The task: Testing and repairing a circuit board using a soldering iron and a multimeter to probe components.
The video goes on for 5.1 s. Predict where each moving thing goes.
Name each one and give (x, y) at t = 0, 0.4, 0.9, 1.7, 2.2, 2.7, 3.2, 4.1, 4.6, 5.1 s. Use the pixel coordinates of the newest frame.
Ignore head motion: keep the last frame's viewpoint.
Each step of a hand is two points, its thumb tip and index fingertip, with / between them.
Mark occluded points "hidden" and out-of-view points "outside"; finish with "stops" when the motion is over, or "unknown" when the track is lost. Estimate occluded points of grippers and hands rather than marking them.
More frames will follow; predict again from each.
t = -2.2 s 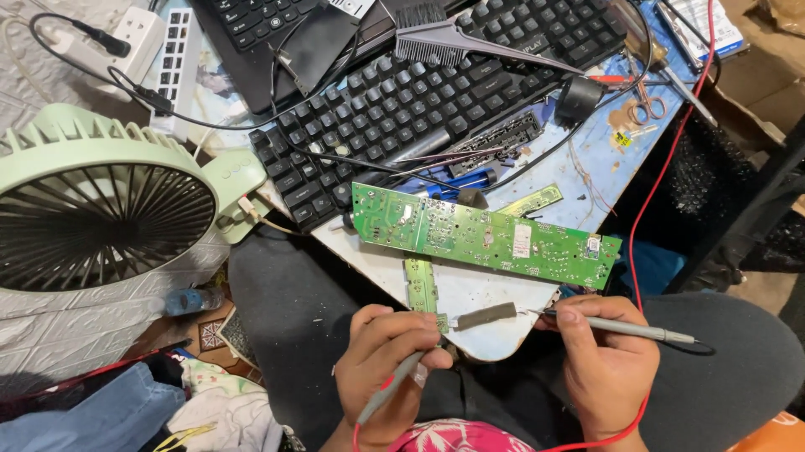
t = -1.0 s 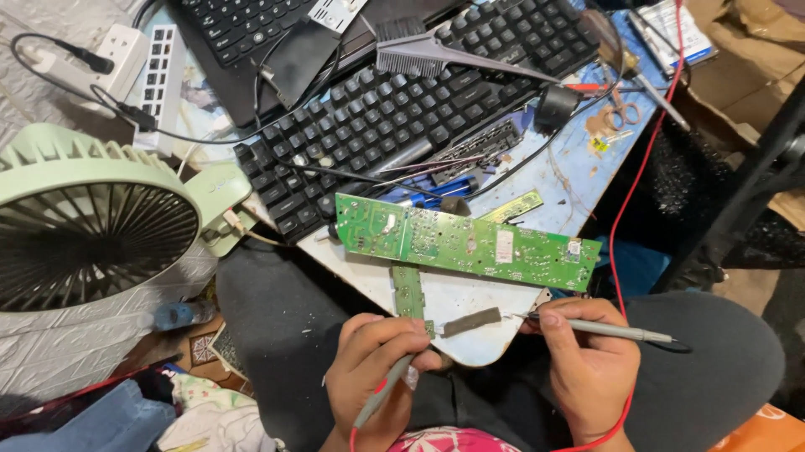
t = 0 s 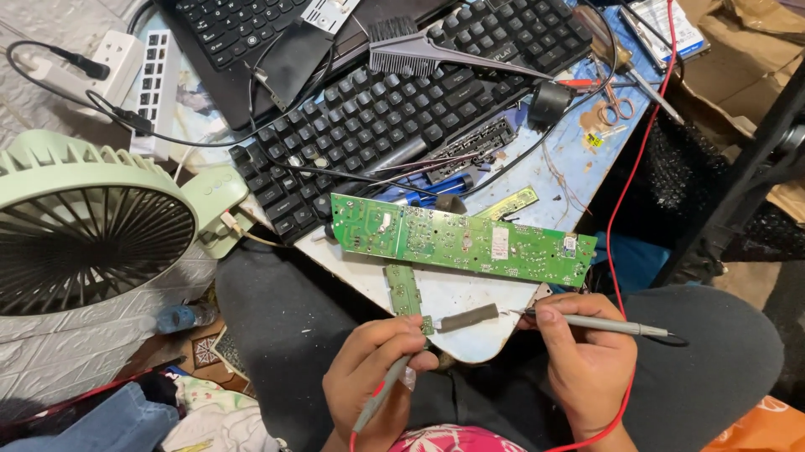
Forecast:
left hand: (424, 349)/(423, 341) (441, 350)/(425, 342) (442, 349)/(428, 344) (438, 346)/(428, 339) (439, 346)/(429, 342) (438, 347)/(428, 342) (431, 346)/(427, 336) stops

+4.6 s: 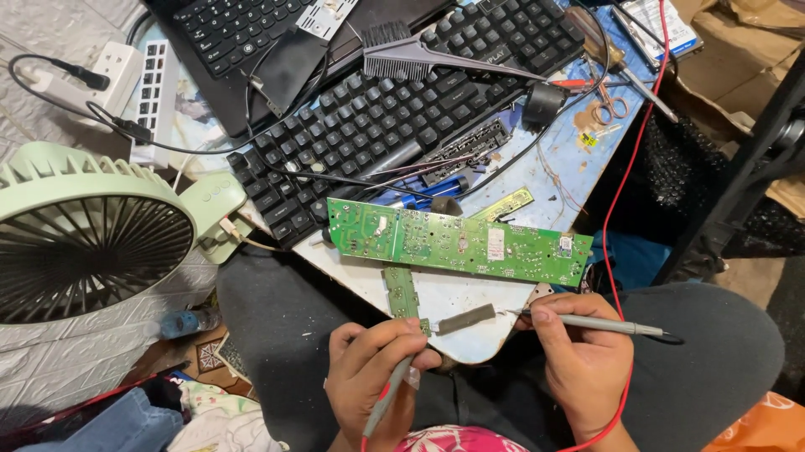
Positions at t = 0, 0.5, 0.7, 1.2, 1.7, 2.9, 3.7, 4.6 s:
grey multimeter probe with red lead: (386, 392) (385, 391) (385, 391) (386, 397) (500, 406) (517, 405) hidden (369, 368)
left hand: (425, 344)/(427, 341) (428, 346)/(426, 340) (429, 343)/(427, 342) (435, 349)/(429, 343) (510, 370)/(500, 361) (512, 352)/(500, 351) (489, 417)/(480, 403) (415, 349)/(413, 332)

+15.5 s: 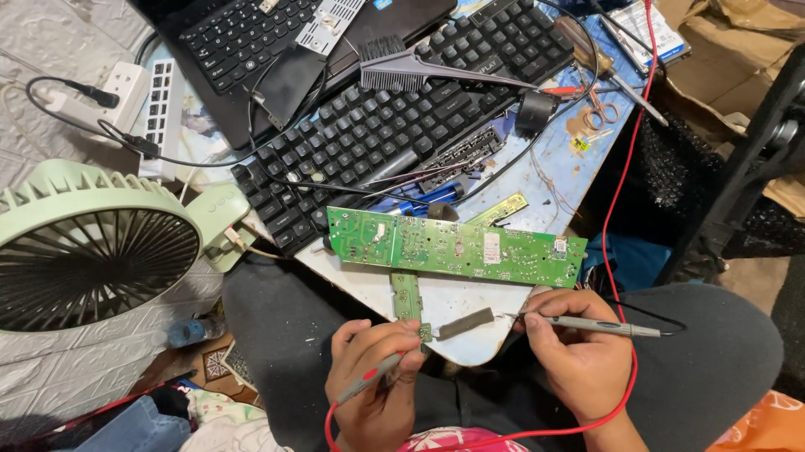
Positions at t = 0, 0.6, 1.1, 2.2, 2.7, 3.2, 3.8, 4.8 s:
grey multimeter probe with red lead: (370, 375) (373, 374) (442, 412) (520, 404) (520, 407) (521, 407) (488, 412) (370, 369)
left hand: (415, 350)/(416, 347) (415, 348)/(418, 343) (467, 383)/(463, 367) (491, 357)/(497, 360) (491, 357)/(495, 359) (492, 356)/(496, 360) (500, 382)/(499, 375) (415, 353)/(415, 339)

